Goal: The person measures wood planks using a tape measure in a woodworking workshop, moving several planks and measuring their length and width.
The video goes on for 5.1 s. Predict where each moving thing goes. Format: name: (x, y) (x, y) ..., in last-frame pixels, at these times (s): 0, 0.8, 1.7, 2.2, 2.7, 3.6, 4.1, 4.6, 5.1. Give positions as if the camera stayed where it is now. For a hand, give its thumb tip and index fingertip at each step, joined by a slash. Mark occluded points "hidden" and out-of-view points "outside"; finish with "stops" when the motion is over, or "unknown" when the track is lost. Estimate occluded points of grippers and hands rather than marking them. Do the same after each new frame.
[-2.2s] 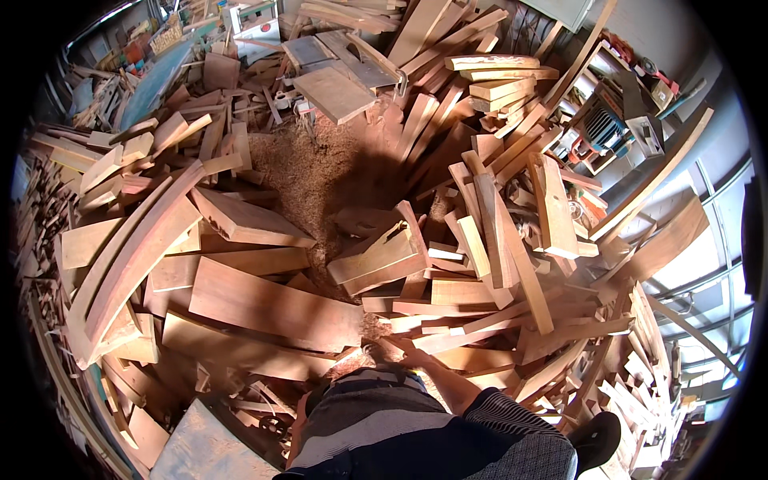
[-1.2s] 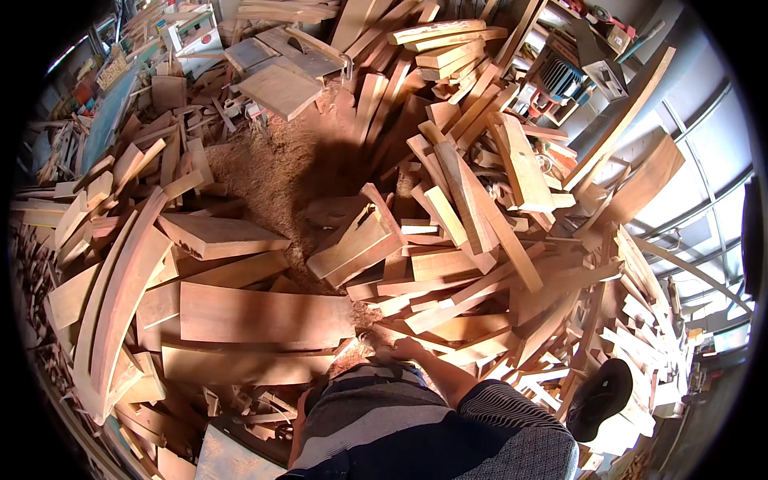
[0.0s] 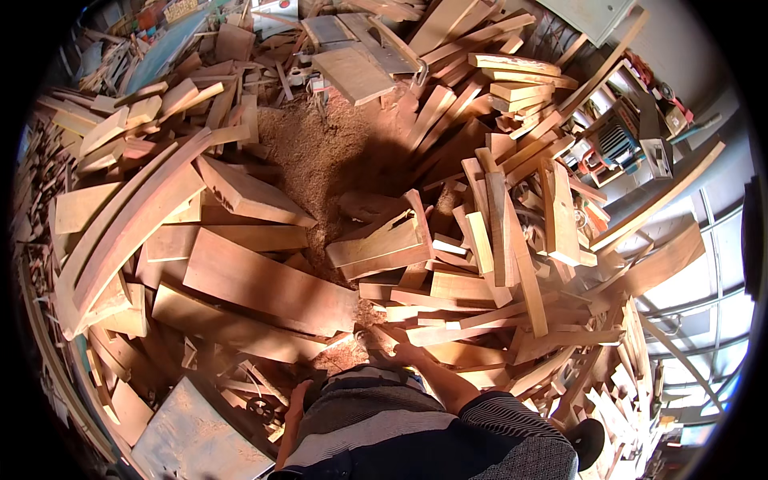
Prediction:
yellow tape measure: hidden (408, 367) (400, 378) (403, 378) (404, 381) (384, 333) (371, 301) (269, 320) (199, 305)
left hand: (310, 382)/(316, 382) (312, 383)/(315, 381) (311, 378)/(308, 376) (314, 384)/(312, 374) (314, 383)/(313, 375) (316, 379)/(316, 374) (312, 360)/(310, 362) (206, 347)/(206, 348) (204, 357)/(204, 358)
right hand: (382, 359)/(395, 354) (375, 353)/(380, 338) (382, 360)/(391, 359) (385, 362)/(393, 361) (387, 364)/(393, 362) (381, 359)/(389, 356) (352, 293)/(352, 288) (251, 318)/(254, 313) (187, 308)/(182, 299)

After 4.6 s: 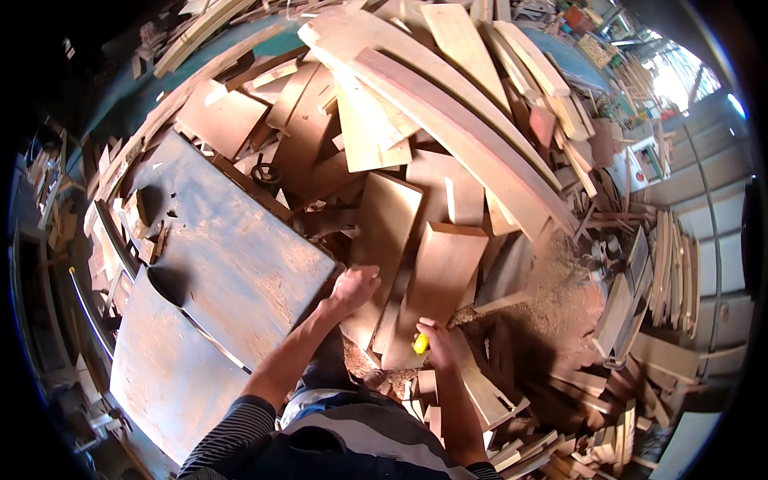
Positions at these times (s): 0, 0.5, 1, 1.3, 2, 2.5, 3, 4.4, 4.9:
long reddish-brown wood plank: (470, 124) (470, 124) (470, 124) (470, 124) (470, 124) (463, 126) (453, 143) (406, 217) (422, 253)
yellow tape measure: (421, 343) (423, 267) (434, 227) (407, 230) (414, 180) hidden hidden (488, 442) (415, 464)
left hand: (377, 282)/(373, 278) (350, 263)/(349, 262) (351, 268)/(354, 260) (355, 268)/(354, 266) (357, 270)/(355, 270) (356, 270)/(356, 270) (356, 270)/(354, 271) (387, 178)/(410, 183) (409, 193)/(441, 220)
right hand: (419, 325)/(419, 320) (415, 251)/(417, 234) (420, 208)/(426, 203) (395, 215)/(397, 207) (396, 160)/(404, 153) (472, 147)/(484, 122) (464, 158)/(477, 136) (517, 422)/(523, 415) (441, 450)/(437, 438)

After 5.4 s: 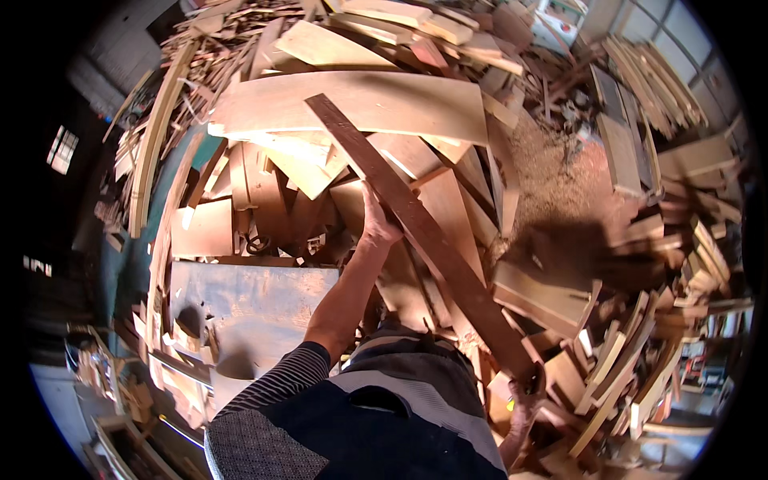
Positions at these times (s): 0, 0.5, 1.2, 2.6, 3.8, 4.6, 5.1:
long reddish-brown wood plank: (420, 228) (441, 226) (508, 256) (495, 240) (608, 231) (605, 248) (604, 246)
yellow tape measure: (512, 404) (487, 427) (511, 405) (515, 396) (639, 383) (660, 341) (671, 348)
left hand: (357, 180)/(399, 178) (371, 174)/(419, 168) (438, 166)/(490, 178) (403, 147)/(447, 150) (525, 247)/(539, 296) (523, 263)/(535, 305) (516, 264)/(529, 309)
right hand: (511, 380)/(538, 361) (500, 406)/(504, 395) (531, 402)/(524, 391) (513, 393)/(522, 387) (631, 379)/(657, 359) (649, 344)/(672, 317) (658, 351)/(682, 325)

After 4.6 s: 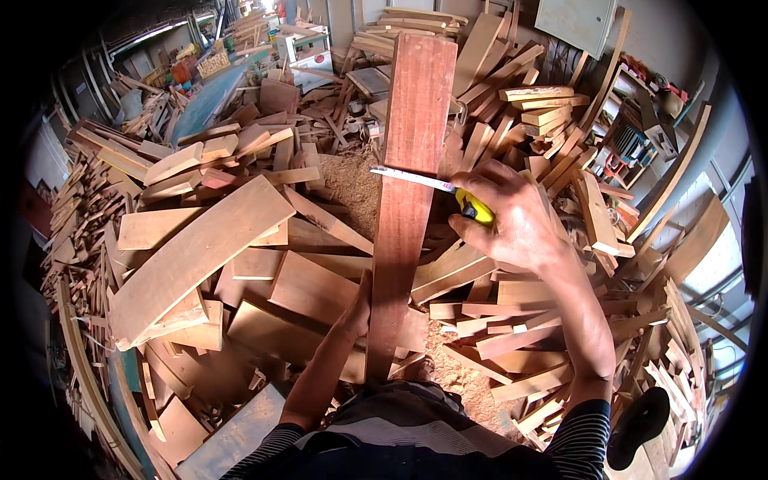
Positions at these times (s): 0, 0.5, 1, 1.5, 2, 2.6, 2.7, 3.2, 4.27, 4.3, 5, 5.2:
long reddish-brown wood plank: (406, 198) (402, 198) (361, 184) (313, 238) (361, 277) (308, 296) (305, 300) (314, 306) (363, 322) (364, 322) (362, 318) (358, 320)
yellow tape measure: (474, 208) (493, 198) (501, 280) (515, 372) (525, 348) (502, 346) (502, 345) (509, 342) (494, 367) (495, 368) (493, 360) (490, 359)
left hand: (361, 268)/(404, 283) (356, 273)/(402, 290) (332, 255)/(373, 263) (272, 239)/(302, 217) (280, 262)/(304, 246) (280, 292)/(295, 281) (281, 294)/(293, 286) (277, 303)/(291, 289) (264, 302)/(295, 289) (265, 301)/(296, 288) (261, 299)/(291, 288) (260, 304)/(288, 292)
right hand: (467, 219)/(463, 183) (484, 214)/(480, 176) (490, 295)/(490, 252) (524, 353)/(517, 349) (556, 324)/(530, 319) (525, 319)/(508, 318) (526, 320)/(507, 318) (525, 319)/(514, 311) (509, 349)/(504, 345) (509, 350)/(504, 346) (506, 342)/(501, 334) (504, 341)/(499, 333)

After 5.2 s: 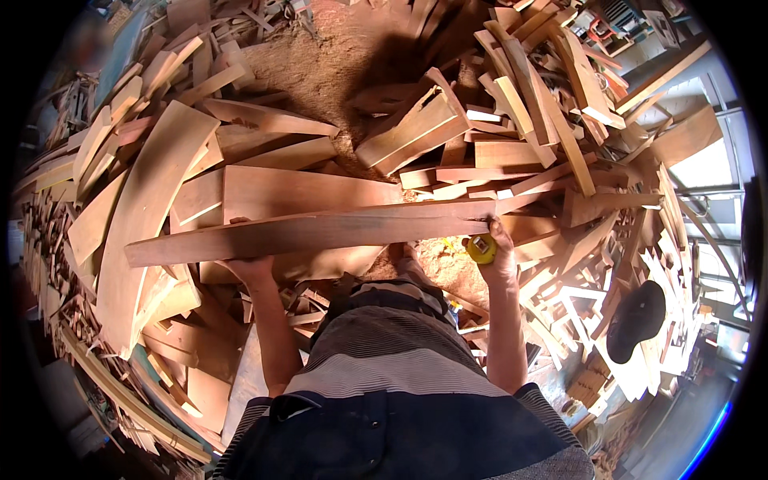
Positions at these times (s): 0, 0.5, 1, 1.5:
long reddish-brown wood plank: (312, 232) (309, 237) (278, 243) (263, 257)
yellow tape measure: (480, 247) (484, 252) (492, 259) (490, 258)
left hand: (205, 251)/(230, 222) (210, 254)/(234, 225) (219, 257)/(231, 232) (225, 251)/(230, 239)
right hand: (494, 225)/(486, 214) (497, 230)/(490, 219) (502, 238)/(495, 223) (493, 241)/(493, 219)

